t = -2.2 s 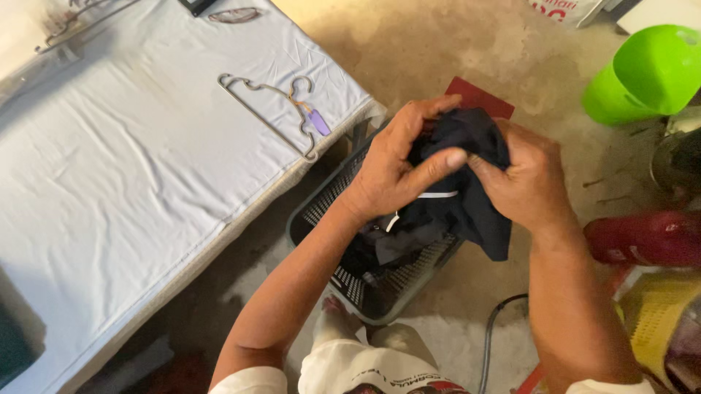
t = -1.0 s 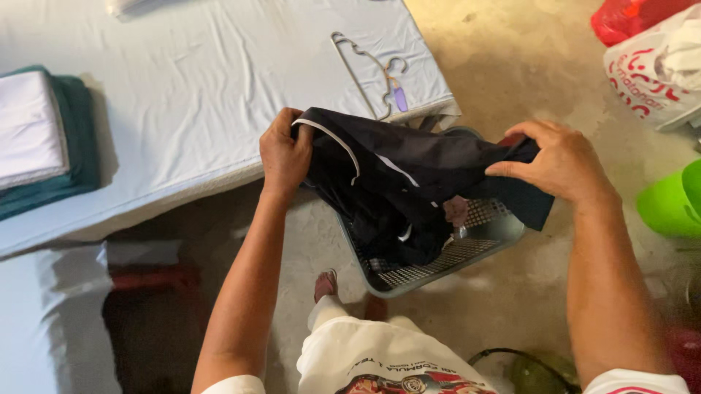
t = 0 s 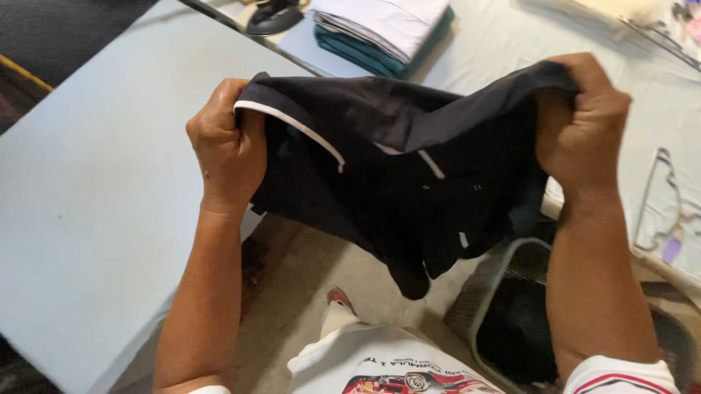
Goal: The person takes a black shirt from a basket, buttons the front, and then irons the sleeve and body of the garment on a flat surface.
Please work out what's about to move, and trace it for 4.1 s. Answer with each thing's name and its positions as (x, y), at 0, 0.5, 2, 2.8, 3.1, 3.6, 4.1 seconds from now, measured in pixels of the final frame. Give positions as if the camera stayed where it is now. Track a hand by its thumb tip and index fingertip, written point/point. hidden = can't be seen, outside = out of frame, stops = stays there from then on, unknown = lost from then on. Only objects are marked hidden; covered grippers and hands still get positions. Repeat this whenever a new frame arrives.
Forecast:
black button-up shirt with white trim: (405, 170) (219, 276) (78, 207) (32, 208) (54, 210) (51, 206) (46, 207)
left hand: (258, 89)/(262, 88) (118, 295)/(123, 285) (18, 268)/(19, 282) outside (25, 224)/(11, 224) outside outside
right hand: (547, 82)/(541, 82) (281, 218)/(259, 217) (52, 197)/(57, 190) outside (28, 216)/(22, 210) (37, 201)/(43, 203) (32, 192)/(34, 196)

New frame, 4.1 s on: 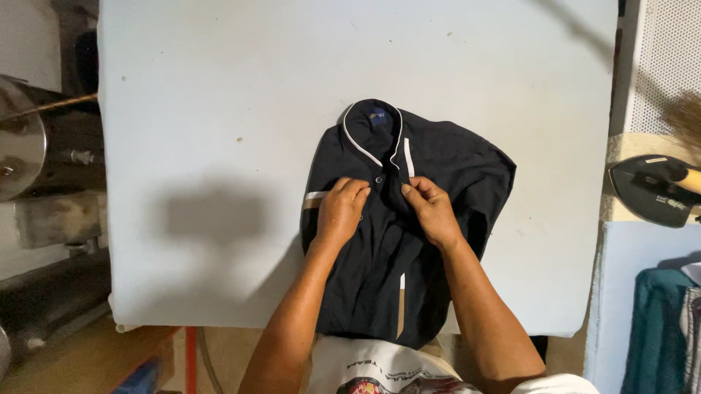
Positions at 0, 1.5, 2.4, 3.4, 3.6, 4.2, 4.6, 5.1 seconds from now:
black button-up shirt with white trim: (396, 219) (396, 222) (399, 224) (407, 225) (408, 226) (412, 293) outside (413, 268)
left hand: (367, 189)/(365, 184) (382, 183)/(383, 186) (384, 182)/(385, 187) (372, 182)/(367, 180) (346, 166)/(324, 147) (378, 285)/(367, 257) outside (361, 156)/(330, 121)
right hand: (404, 187)/(399, 187) (384, 193)/(388, 183) (386, 189)/(386, 180) (403, 178)/(405, 176) (436, 148)/(451, 124) (479, 263)/(477, 255) outside (503, 167)/(528, 138)

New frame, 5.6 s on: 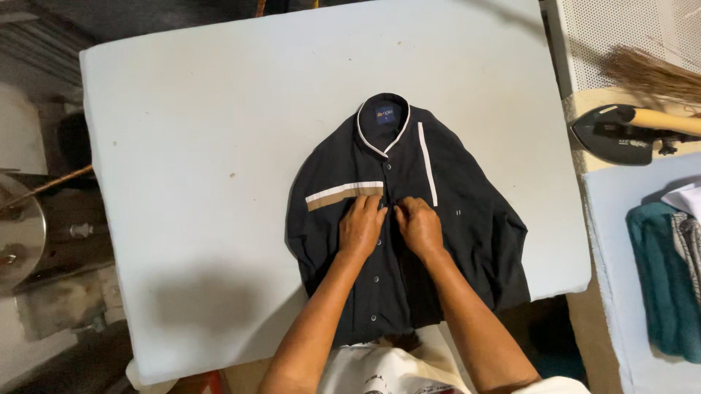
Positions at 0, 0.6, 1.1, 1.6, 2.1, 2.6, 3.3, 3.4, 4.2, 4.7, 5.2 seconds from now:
left hand: (385, 210)/(379, 198) (370, 213)/(372, 208) (372, 213)/(367, 213) (382, 213)/(376, 214) (387, 214)/(383, 215) stops
right hand: (396, 207)/(403, 206) (400, 214)/(403, 214) (406, 214)/(407, 209) (399, 212)/(406, 215) (404, 216)/(405, 216) (395, 218)/(397, 211) (400, 217)/(398, 215) (398, 218)/(396, 216) (392, 220)/(393, 214) (389, 219)/(393, 216) (386, 227)/(394, 219)

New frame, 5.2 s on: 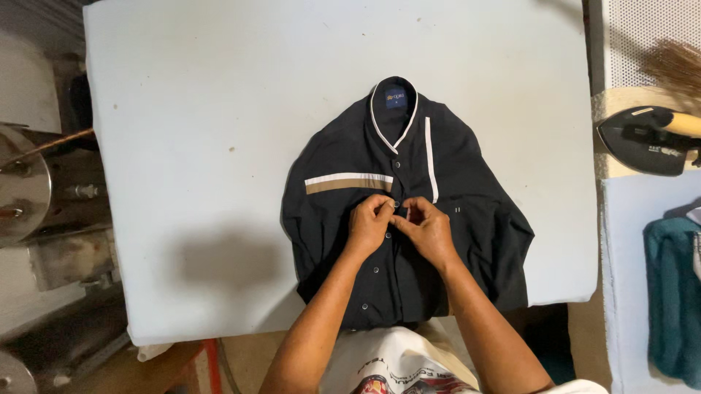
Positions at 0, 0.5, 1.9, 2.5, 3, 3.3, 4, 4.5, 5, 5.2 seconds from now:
right hand: (394, 216)/(403, 208) (413, 211)/(413, 209) (404, 213)/(405, 205) (405, 214)/(404, 205) (411, 208)/(407, 206) (407, 211)/(403, 209) (404, 209)/(404, 203) stops

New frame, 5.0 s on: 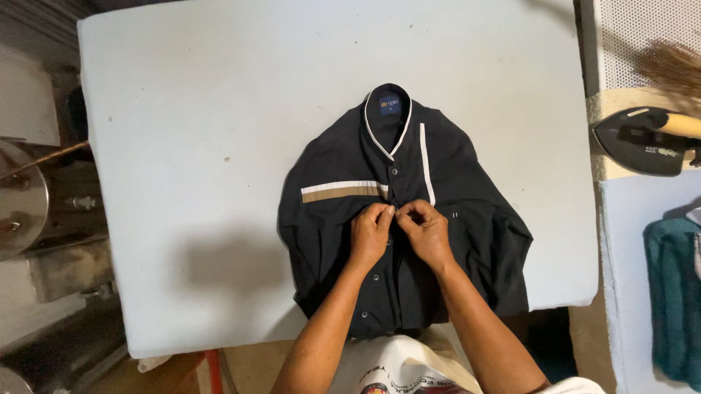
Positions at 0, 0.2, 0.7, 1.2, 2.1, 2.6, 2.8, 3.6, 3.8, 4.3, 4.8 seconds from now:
left hand: (391, 208)/(389, 208) (390, 211)/(388, 212) (390, 209)/(388, 210) (344, 180)/(313, 157) (387, 222)/(385, 219) (383, 220)/(382, 212) (387, 221)/(385, 219) (397, 243)/(403, 231) (388, 228)/(386, 216) (395, 222)/(393, 224) (395, 217)/(399, 219)
right hand: (399, 214)/(401, 215) (399, 214)/(398, 216) (399, 215)/(402, 213) (452, 160)/(479, 137) (391, 229)/(408, 217) (395, 224)/(402, 220) (398, 222)/(399, 225) (400, 221)/(408, 215) (404, 220)/(407, 215) (404, 225)/(409, 219) (401, 231)/(402, 223)

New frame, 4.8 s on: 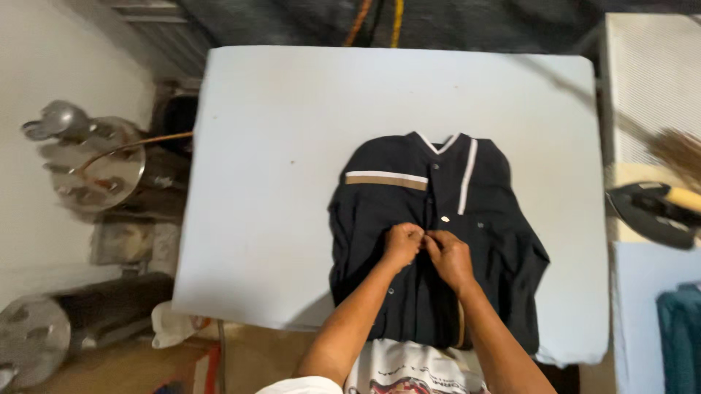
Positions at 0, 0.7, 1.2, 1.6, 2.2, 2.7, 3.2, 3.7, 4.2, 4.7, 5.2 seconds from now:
left hand: (421, 231)/(424, 234) (423, 232)/(422, 233) (421, 247)/(416, 244) (413, 261)/(410, 258) (417, 262)/(414, 261) (425, 265)/(422, 266) (425, 265)/(423, 267) (425, 261)/(424, 264) (423, 263)/(424, 265) (425, 265)/(425, 263) (423, 266)/(422, 268)
right hand: (428, 237)/(429, 232) (431, 237)/(433, 237) (432, 249)/(437, 240) (425, 266)/(433, 261) (435, 271)/(439, 270) (434, 269)/(439, 265) (433, 271)/(437, 267) (436, 267)/(441, 262) (431, 272)/(434, 264) (429, 270)/(437, 270) (427, 273)/(430, 269)

